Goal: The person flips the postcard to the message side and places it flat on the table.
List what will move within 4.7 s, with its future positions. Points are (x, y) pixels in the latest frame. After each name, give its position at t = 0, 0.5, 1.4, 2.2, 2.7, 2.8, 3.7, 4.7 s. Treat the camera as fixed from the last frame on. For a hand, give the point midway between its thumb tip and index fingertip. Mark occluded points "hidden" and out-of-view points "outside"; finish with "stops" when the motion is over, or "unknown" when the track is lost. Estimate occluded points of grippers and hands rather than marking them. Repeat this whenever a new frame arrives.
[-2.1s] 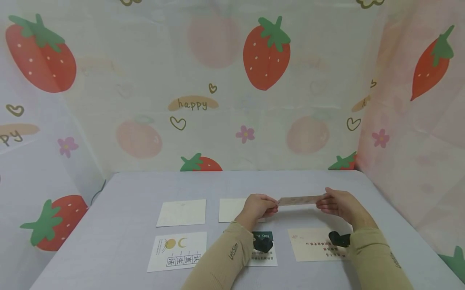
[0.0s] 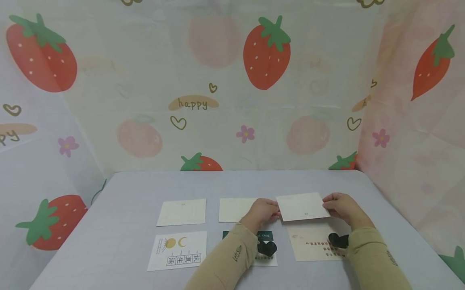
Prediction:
left hand: (273, 202) (274, 204) (275, 204) (273, 199) (273, 200) (273, 201) (279, 217) (281, 220)
right hand: (313, 199) (313, 198) (313, 198) (315, 199) (315, 198) (316, 198) (327, 211) (327, 216)

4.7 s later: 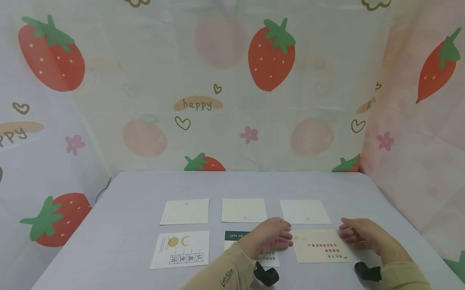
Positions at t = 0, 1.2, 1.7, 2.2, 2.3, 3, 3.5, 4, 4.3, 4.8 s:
cream postcard with red text: (320, 246) (321, 245) (322, 243) (322, 240) (322, 240) (318, 232) (319, 230) (317, 221) stops
right hand: (331, 218) (330, 227) (331, 227) (332, 225) (332, 224) (329, 220) (331, 221) (332, 215) stops

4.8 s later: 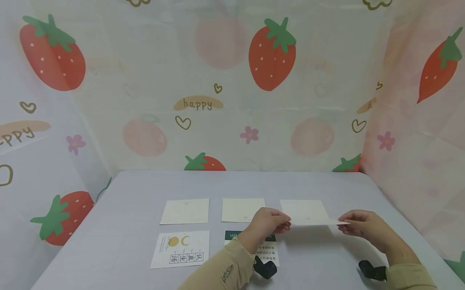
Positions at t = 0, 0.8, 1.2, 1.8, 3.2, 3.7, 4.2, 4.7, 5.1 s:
cream postcard with red text: (318, 222) (323, 230) (317, 234) (315, 238) (317, 247) (313, 255) stops
left hand: (283, 214) (284, 216) (282, 214) (283, 224) (284, 229) (283, 228) (273, 222) (254, 214) (240, 212)
right hand: (330, 216) (331, 219) (330, 224) (330, 228) (332, 234) (333, 232) (323, 222) (305, 215) (293, 213)

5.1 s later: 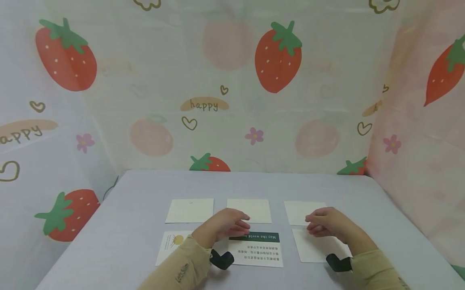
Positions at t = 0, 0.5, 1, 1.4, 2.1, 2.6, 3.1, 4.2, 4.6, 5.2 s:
left hand: (245, 212) (232, 212) (223, 214) (220, 217) (223, 220) stops
right hand: (298, 214) (285, 217) (280, 222) (278, 223) (274, 222) (273, 223) (271, 223) (272, 224) (272, 226) (271, 228)

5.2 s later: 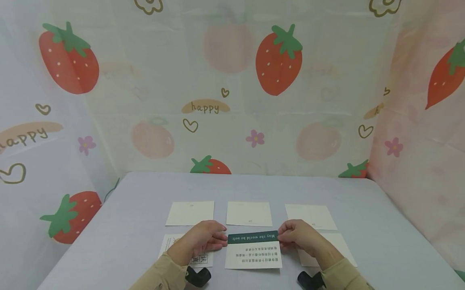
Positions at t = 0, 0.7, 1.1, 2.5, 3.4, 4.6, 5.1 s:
white postcard with green stripe: (254, 249) (254, 247) (254, 242) (248, 232) stops

